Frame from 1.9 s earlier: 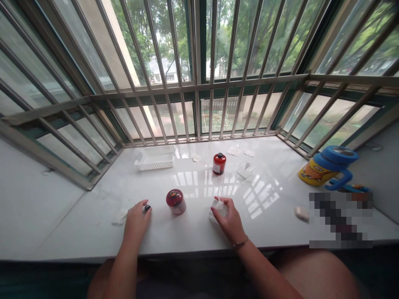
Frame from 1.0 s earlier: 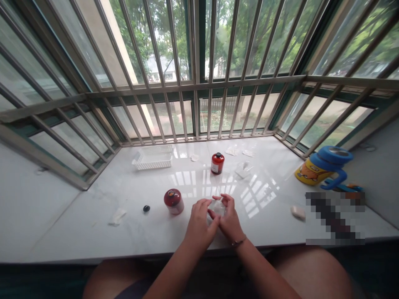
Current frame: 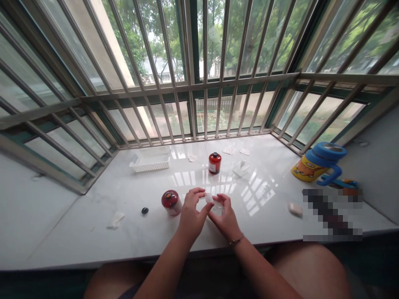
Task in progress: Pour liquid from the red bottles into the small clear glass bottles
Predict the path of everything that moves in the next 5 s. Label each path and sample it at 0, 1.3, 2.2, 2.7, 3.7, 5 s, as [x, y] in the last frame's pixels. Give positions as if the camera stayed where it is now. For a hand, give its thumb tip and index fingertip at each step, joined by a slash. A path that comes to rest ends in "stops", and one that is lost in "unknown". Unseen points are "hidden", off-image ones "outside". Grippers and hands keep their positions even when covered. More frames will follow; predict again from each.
red bottle with white label: [171, 203] [171, 203] [171, 203] [171, 203] [187, 213] [196, 221]
square clear glass bottle: [218, 208] [214, 209] [215, 210] [213, 210] [215, 218] [222, 215]
translucent white bottle top: [209, 199] hidden hidden [117, 219] stops
left hand: [210, 202]/[207, 196] [116, 219]/[119, 214] [140, 217]/[130, 203] [177, 211]/[161, 189] [195, 217]/[186, 201] [207, 234]/[196, 209]
right hand: [208, 209]/[217, 196] [208, 210]/[217, 199] [208, 209]/[215, 199] [208, 209]/[214, 199] [214, 229]/[215, 208] [220, 227]/[222, 204]

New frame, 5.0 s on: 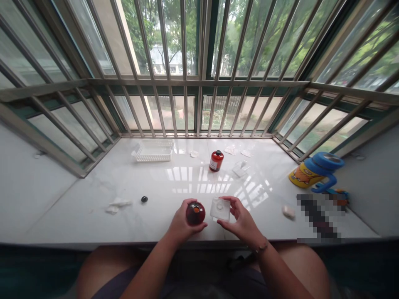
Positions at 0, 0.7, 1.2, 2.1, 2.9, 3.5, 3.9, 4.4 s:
left hand: [205, 226]/[196, 202] [206, 235]/[203, 205] [207, 234]/[203, 206] [207, 233]/[203, 205] stops
right hand: [219, 220]/[222, 200] [220, 228]/[219, 202] [221, 228]/[215, 200] [220, 226]/[211, 198] [220, 226]/[210, 198] [220, 223]/[211, 199] [222, 222]/[211, 201] [225, 220]/[211, 200]

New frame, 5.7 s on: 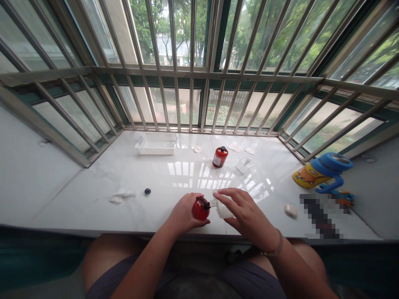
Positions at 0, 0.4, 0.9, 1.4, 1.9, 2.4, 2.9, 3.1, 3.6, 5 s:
square clear glass bottle: [224, 207] [224, 206] [223, 205] [223, 204] [222, 202] [222, 201] [222, 198] [222, 198] [221, 196] [219, 193]
right hand: [229, 213]/[214, 196] [230, 213]/[213, 195] [230, 212]/[212, 197] [227, 209]/[213, 197] [227, 207]/[211, 198] [227, 206]/[211, 198] [228, 206]/[212, 198] [227, 206]/[212, 198] stops

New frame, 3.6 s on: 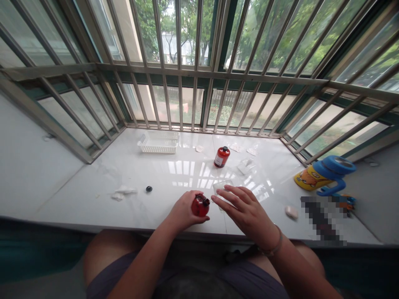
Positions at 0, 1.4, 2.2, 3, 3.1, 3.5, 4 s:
square clear glass bottle: [223, 195] [221, 193] [220, 192] [220, 190] [219, 190] [219, 189] [216, 189]
right hand: [228, 205]/[213, 198] [227, 203]/[210, 198] [225, 204]/[209, 200] [223, 204]/[208, 200] [223, 204]/[208, 200] [223, 203]/[208, 200] [218, 204]/[204, 202]

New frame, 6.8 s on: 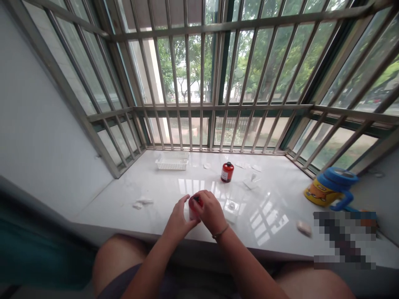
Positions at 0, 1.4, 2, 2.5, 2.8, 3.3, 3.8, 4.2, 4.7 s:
red bottle with white label: [195, 208] [200, 204] [201, 206] [201, 204] [200, 204] [197, 202] [199, 186] [209, 187] [224, 189]
square clear glass bottle: [230, 211] [230, 211] [230, 211] [230, 211] [230, 211] [230, 211] [230, 211] [241, 207] [252, 203]
small black cap: [196, 199] hidden [197, 198] [197, 199] [197, 198] [196, 197] [199, 181] [208, 180] [223, 182]
left hand: [197, 219]/[189, 197] [201, 202]/[200, 190] [206, 206]/[201, 191] [206, 208]/[200, 190] [206, 208]/[199, 189] [199, 200]/[194, 187] [202, 185]/[200, 176] [217, 189]/[208, 174] [233, 195]/[225, 177]
right hand: [196, 201]/[194, 199] [199, 202]/[196, 200] [199, 204]/[201, 200] [200, 209]/[204, 198] [198, 206]/[203, 194] [195, 202]/[196, 193] [199, 186]/[198, 179] [215, 200]/[218, 189] [250, 200]/[253, 193]

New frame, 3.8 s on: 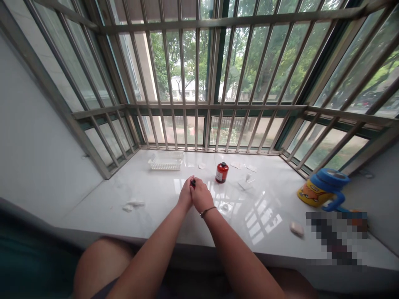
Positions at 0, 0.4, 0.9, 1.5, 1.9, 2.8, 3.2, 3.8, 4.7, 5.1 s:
red bottle with white label: [193, 187] [203, 188] [217, 190] [217, 194] stops
square clear glass bottle: [224, 212] [235, 208] [246, 204] [246, 206] [226, 219] [211, 217] [212, 219] stops
small black cap: [193, 182] [202, 181] [217, 183] [218, 186] stops
translucent white bottle top: [136, 203] [136, 203] [136, 203] [136, 203] [154, 204] [207, 206] [208, 218] stops
left hand: [195, 186]/[193, 177] [210, 190]/[202, 175] [227, 196]/[218, 178] [155, 201]/[160, 190] [137, 205]/[143, 197] [209, 215]/[203, 204] [211, 226]/[214, 209] [216, 230]/[209, 211] [223, 243]/[210, 210] [223, 244]/[210, 208]
right hand: [191, 187]/[191, 180] [208, 202]/[211, 190] [244, 201]/[247, 194] [241, 201]/[246, 194] [218, 220]/[226, 202] [203, 221]/[216, 202] [206, 221]/[217, 202] [203, 223]/[220, 204] stops

